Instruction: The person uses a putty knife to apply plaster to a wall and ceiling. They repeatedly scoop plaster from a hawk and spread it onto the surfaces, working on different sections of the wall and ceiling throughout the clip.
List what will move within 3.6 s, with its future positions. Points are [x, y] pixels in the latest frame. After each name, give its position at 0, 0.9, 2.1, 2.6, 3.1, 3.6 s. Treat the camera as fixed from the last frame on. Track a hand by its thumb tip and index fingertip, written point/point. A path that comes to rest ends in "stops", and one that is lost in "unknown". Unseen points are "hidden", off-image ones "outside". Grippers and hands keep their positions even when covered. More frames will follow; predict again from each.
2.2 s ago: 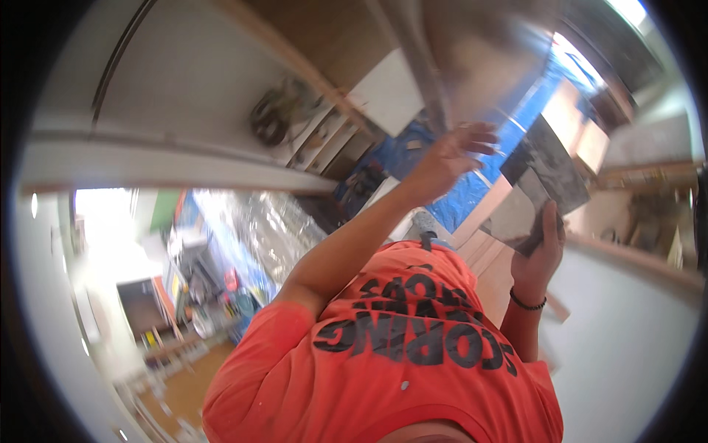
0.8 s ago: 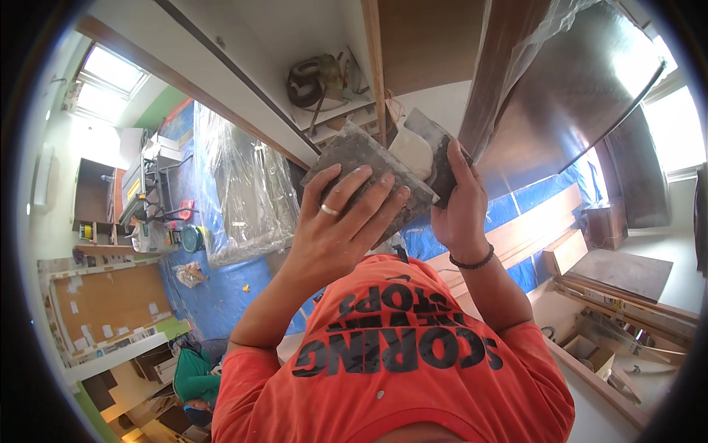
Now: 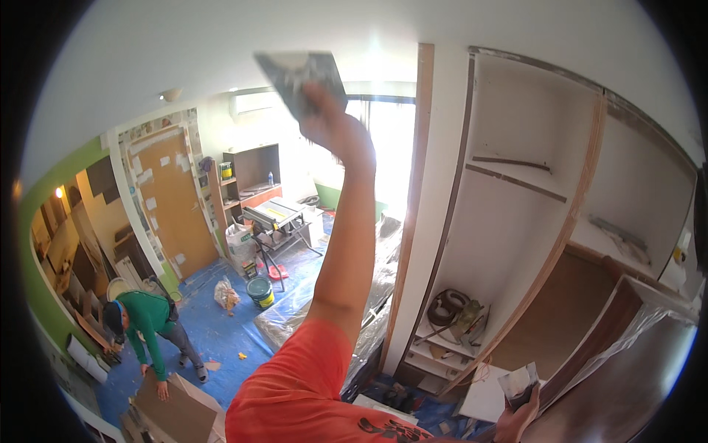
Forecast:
wide metal putty scraper: [301, 82] outside [275, 13] outside outside outside
metal scraper with plaster lump (hawk): [519, 385] [528, 402] [516, 408] [516, 392] [520, 388] [510, 378]
left hand: [313, 89]/[318, 89] [379, 0]/outside [302, 7]/[272, 7] outside outside outside
right hand: [539, 384]/[533, 378] [523, 409]/[539, 403] [520, 412]/[528, 407] [532, 394]/[527, 388] [529, 393]/[527, 388] [523, 379]/[517, 374]

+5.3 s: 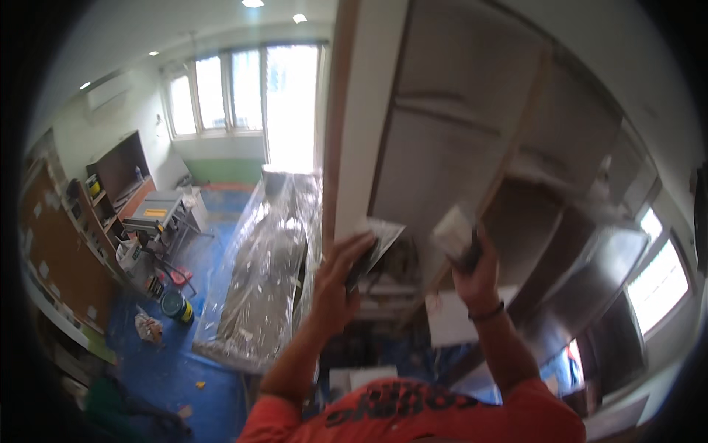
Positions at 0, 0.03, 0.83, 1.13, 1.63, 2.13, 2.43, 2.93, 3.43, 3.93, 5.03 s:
wide metal putty scraper: [372, 246] [382, 241] [367, 49] hidden hidden hidden hidden hidden hidden [390, 133] hidden
metal scraper with plaster lump (hawk): [458, 238] [457, 233] [506, 226] [511, 229] [519, 239] [513, 243] [509, 243] [500, 242] [499, 254] [462, 257] [532, 297]
left hand: [361, 269]/[364, 241] [366, 269]/[375, 238] [342, 112]/[374, 38] unknown
right hand: [484, 230]/[470, 222] [484, 226]/[470, 217] [533, 225]/[519, 213] [535, 229]/[522, 218] [540, 243]/[532, 229] [535, 246]/[525, 233] [533, 245]/[522, 234] [523, 244]/[511, 235] [522, 254]/[510, 245] [486, 253]/[470, 243] [549, 292]/[541, 285]

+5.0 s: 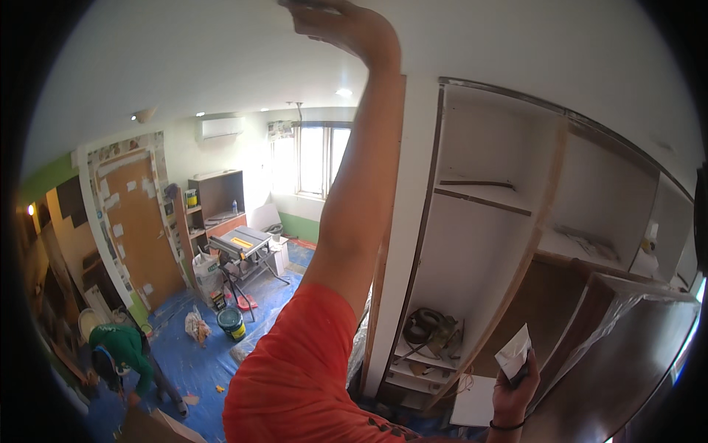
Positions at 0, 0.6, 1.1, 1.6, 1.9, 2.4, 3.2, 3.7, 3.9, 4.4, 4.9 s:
wide metal putty scraper: [308, 4] [201, 12] [406, 23] [470, 376] [421, 349] [447, 386] [475, 389] [481, 368] [478, 365] [447, 270] [453, 94]
metal scraper with plaster lump (hawk): [514, 356] [515, 361] [516, 365] [487, 373] [499, 369] [483, 378] [497, 420] [526, 380] [514, 377] [517, 399] [533, 422]
left hand: outside [217, 5]/[197, 9] [429, 31]/[407, 4] [453, 394]/[485, 383] [415, 354]/[423, 350] [450, 367]/[450, 364] [457, 397]/[486, 395] [464, 375]/[493, 366] [461, 371]/[489, 370] [441, 271]/[440, 259] [452, 94]/[446, 90]
right hand: [534, 353]/[526, 345] [535, 357]/[527, 350] [535, 363]/[526, 355] [495, 374]/[487, 364] [520, 376]/[514, 363] [488, 396]/[504, 377] [521, 418]/[512, 408] [536, 385]/[536, 374] [501, 392]/[528, 372] [521, 403]/[533, 397] [543, 422]/[548, 416]

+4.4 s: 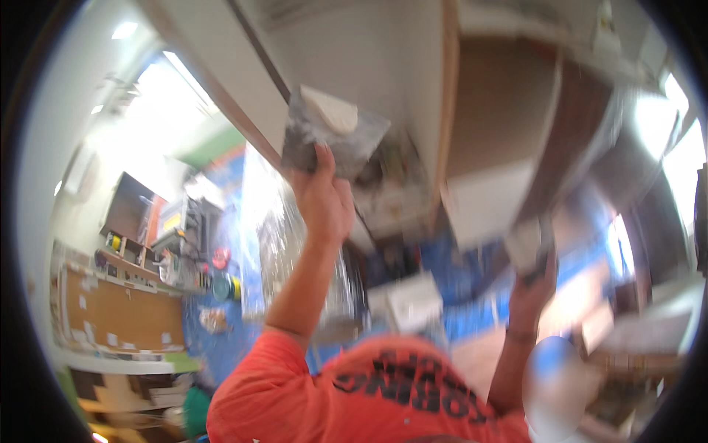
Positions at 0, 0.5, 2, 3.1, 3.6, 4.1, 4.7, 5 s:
wide metal putty scraper: [330, 133] hidden hidden hidden [546, 322] [482, 209] [476, 192] [476, 243]
metal scraper with plaster lump (hawk): [529, 247] [557, 266] [569, 323] [570, 326] [554, 303] [554, 268] [475, 262] [505, 235]
right hand: [536, 255]/[546, 239] [570, 269]/[571, 253] [577, 336]/[583, 314] [578, 341]/[584, 316] [560, 316]/[555, 295] [565, 282]/[571, 266] [500, 256]/[494, 249] [509, 247]/[495, 233]

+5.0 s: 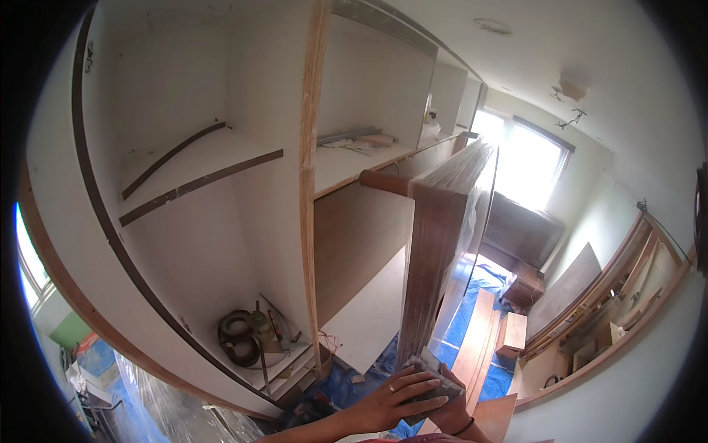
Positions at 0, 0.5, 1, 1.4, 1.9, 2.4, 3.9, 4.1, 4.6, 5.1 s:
wide metal putty scraper: [429, 390] [359, 400] [269, 113] [306, 44] outside outside outside [353, 6] [386, 3] outside
metal scraper with plaster lump (hawk): [434, 363] [398, 388] [413, 376] [418, 382] [435, 384] [435, 385] [441, 393] [449, 392] [486, 410] [498, 435]
left hand: [412, 404]/[440, 395] [361, 380]/[367, 374] [267, 133]/[252, 113] outside outside outside outside [351, 4]/outside [370, 8]/outside outside
right hand: [444, 369]/[425, 367] [412, 369]/[394, 369] [434, 367]/[421, 362] [438, 376]/[426, 372] [454, 378]/[443, 373] [454, 380]/[442, 374] [460, 388]/[450, 381] [468, 388]/[458, 381] [504, 407]/[494, 395] [501, 433]/[510, 422]

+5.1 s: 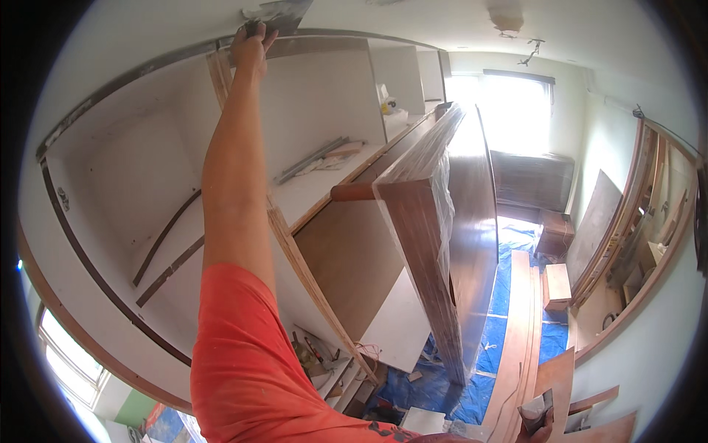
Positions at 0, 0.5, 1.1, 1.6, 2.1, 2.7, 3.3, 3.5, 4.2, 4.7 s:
wide metal putty scraper: [277, 18] [268, 34] hidden hidden [264, 52] [406, 330] [508, 332] [502, 334] [269, 47] hidden
metal scraper with plaster lump (hawk): [537, 412] [534, 409] [537, 397] [538, 402] [513, 391] [492, 369] [530, 312] [533, 310] [578, 355] [587, 407]
left hand: [263, 31]/[255, 23] [255, 44]/[247, 41] [275, 5]/[273, 8] [277, 6]/[273, 8] [263, 59]/[256, 61] [400, 335]/[400, 320] [488, 358]/[526, 334] [486, 362]/[522, 336] [262, 42]/[254, 43] outside
right hand: [538, 410]/[548, 395] [548, 404]/[545, 393] [550, 395]/[549, 379] [548, 400]/[548, 385] [531, 386]/[522, 376] [512, 363]/[499, 353] [552, 301]/[537, 299] [555, 307]/[544, 294] [593, 349]/[584, 342] [597, 407]/[595, 395]

